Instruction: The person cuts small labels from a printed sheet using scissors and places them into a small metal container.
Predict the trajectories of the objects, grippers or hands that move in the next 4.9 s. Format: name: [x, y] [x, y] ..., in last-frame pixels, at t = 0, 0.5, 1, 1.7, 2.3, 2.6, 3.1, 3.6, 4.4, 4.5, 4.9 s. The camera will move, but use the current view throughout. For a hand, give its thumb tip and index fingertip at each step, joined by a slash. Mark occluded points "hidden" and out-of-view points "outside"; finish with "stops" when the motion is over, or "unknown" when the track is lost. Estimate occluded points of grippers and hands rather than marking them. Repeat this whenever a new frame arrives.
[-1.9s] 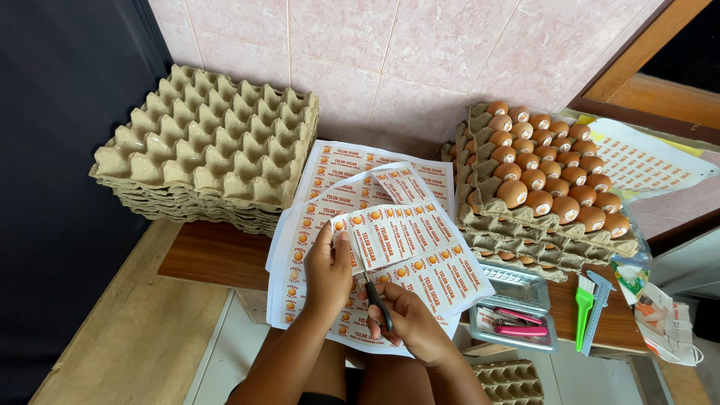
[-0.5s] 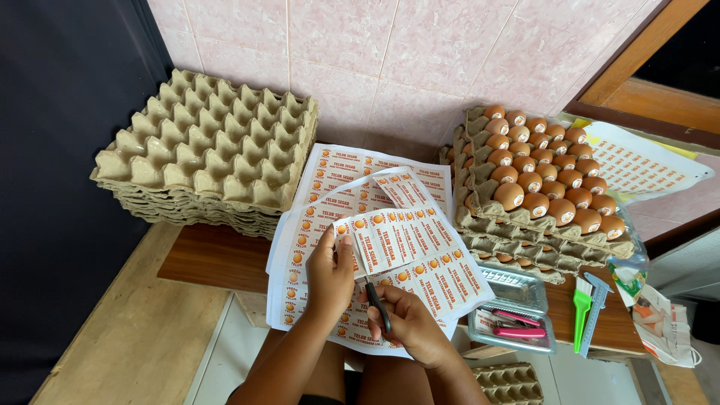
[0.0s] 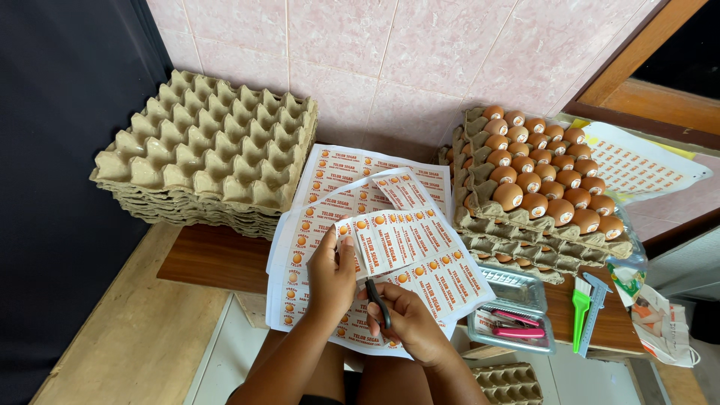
left hand: [348, 239]/[348, 217] [351, 240]/[351, 219] [350, 240]/[350, 218] [354, 243]/[358, 232] [354, 240]/[355, 254] [347, 231]/[353, 241] [348, 233]/[354, 240] [349, 233]/[355, 243] [356, 238]/[357, 238] stops
right hand: [369, 304]/[356, 299] [370, 301]/[358, 297] [368, 304]/[358, 298] [370, 297]/[358, 296] [370, 295]/[357, 293] [370, 296]/[357, 295] [371, 300]/[372, 300] [375, 302]/[364, 274] [378, 302]/[367, 279] [377, 299]/[368, 278] [388, 303]/[368, 282]

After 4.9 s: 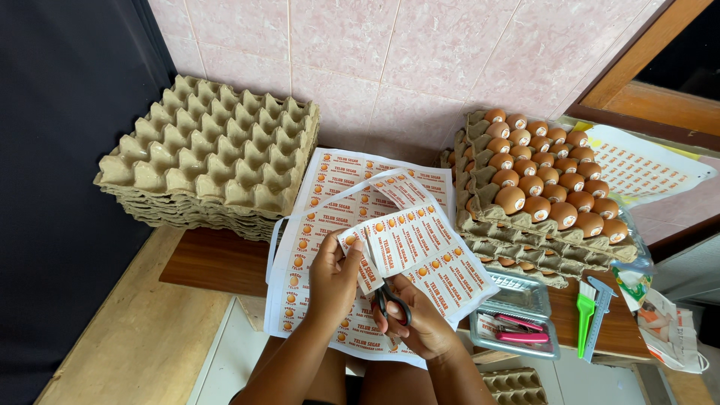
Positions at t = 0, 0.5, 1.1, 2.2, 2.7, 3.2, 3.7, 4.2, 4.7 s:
black and pink scissors: [380, 289] [380, 288] [382, 289] [385, 291] [387, 293] [386, 294] [383, 293] [393, 301] [388, 289]
right hand: [389, 306]/[369, 285] [390, 305]/[369, 282] [391, 305]/[370, 283] [392, 303]/[374, 275] [391, 310]/[376, 276] [391, 308]/[375, 279] [382, 307]/[374, 295] [399, 320]/[396, 307] [389, 304]/[391, 291]

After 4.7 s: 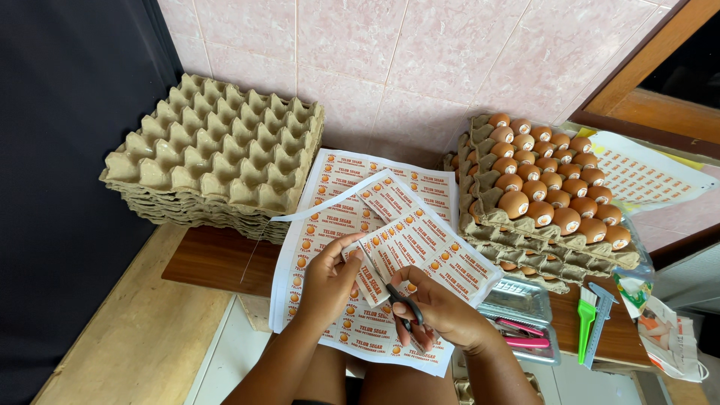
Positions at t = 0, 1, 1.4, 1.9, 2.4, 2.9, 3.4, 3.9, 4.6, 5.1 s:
left hand: [361, 254]/[365, 236] [360, 253]/[364, 234] [360, 253]/[360, 230] [362, 255]/[364, 230] [363, 257]/[362, 230] [365, 260]/[364, 231] [359, 256]/[355, 237] [360, 256]/[358, 250] stops

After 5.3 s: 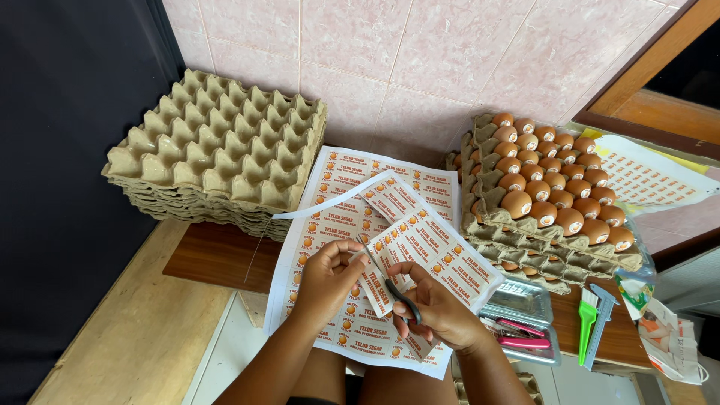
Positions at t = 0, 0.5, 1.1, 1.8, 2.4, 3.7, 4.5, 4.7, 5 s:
black and pink scissors: [389, 286] [389, 286] [389, 285] [388, 283] [384, 281] [392, 257] [421, 265] stops
single small printed label: hidden [373, 290] [376, 293] [374, 291] [370, 288] [370, 267] [494, 302] [515, 305] [532, 315]
pink stapler: [523, 335] [523, 335] [523, 335] [523, 335] [523, 335] [523, 335] [523, 335] [523, 335] [508, 334]
left hand: [366, 259]/[363, 252] [365, 258]/[362, 252] [367, 261]/[366, 256] [365, 260]/[364, 255] [360, 259]/[360, 255] [344, 267]/[351, 249] [483, 301]/[485, 261] [511, 323]/[511, 315] [514, 323]/[520, 303]
right hand: [395, 307]/[388, 282] [394, 308]/[388, 283] [394, 305]/[387, 280] [393, 304]/[386, 280] [389, 303]/[383, 277] [406, 266]/[404, 250] [492, 314]/[490, 310] [507, 321]/[503, 317] [546, 336]/[546, 323]

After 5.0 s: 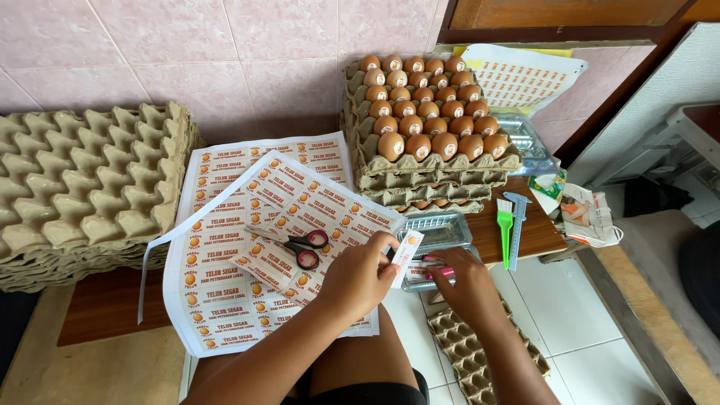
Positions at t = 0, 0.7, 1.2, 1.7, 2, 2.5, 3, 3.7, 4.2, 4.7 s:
black and pink scissors: [290, 244] [290, 244] [290, 244] [290, 244] [290, 244] [290, 244] [290, 244] [275, 251] [282, 253] [333, 294]
short strip of printed labels: [278, 254] [278, 254] [278, 254] [278, 254] [278, 254] [278, 254] [278, 254] [269, 255] [269, 247] [263, 237]
pink stapler: [441, 269] [439, 269] [449, 265] [451, 269] [446, 268] [444, 271] [434, 264] [424, 275] stops
left hand: [391, 268]/[393, 247] [405, 280]/[406, 278] [404, 284]/[402, 286] [408, 285]/[406, 282] [411, 286]/[410, 276] [415, 276]/[419, 269] [437, 300]/[445, 283] [244, 284]/[222, 276] [235, 284]/[217, 270] [215, 276]/[210, 261]
right hand: [432, 267]/[430, 255] [449, 278]/[442, 256] [456, 277]/[447, 253] [457, 281]/[449, 258] [454, 281]/[447, 257] [453, 284]/[445, 260] [453, 276]/[441, 261] [292, 264]/[292, 242] [296, 267]/[298, 246] [339, 326]/[337, 303]

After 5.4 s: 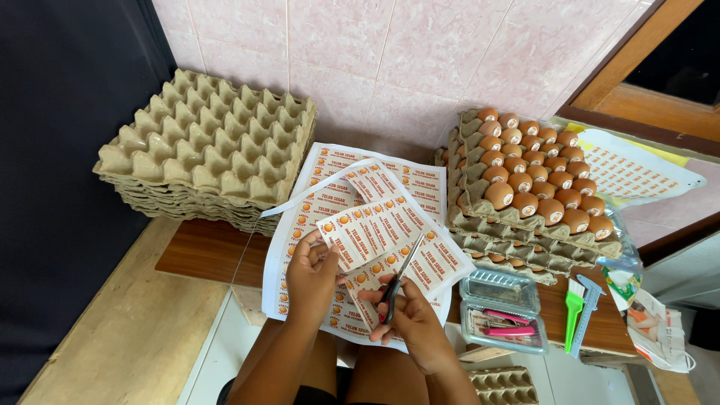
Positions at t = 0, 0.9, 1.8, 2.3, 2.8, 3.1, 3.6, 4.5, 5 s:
black and pink scissors: [394, 286] [374, 320] [371, 300] [372, 293] stops
left hand: [336, 248]/[323, 232] [347, 256]/[345, 250] [350, 262]/[353, 253] stops
right hand: [381, 306]/[383, 283] [375, 341]/[360, 336] [370, 320]/[357, 314] [372, 315]/[360, 308] stops

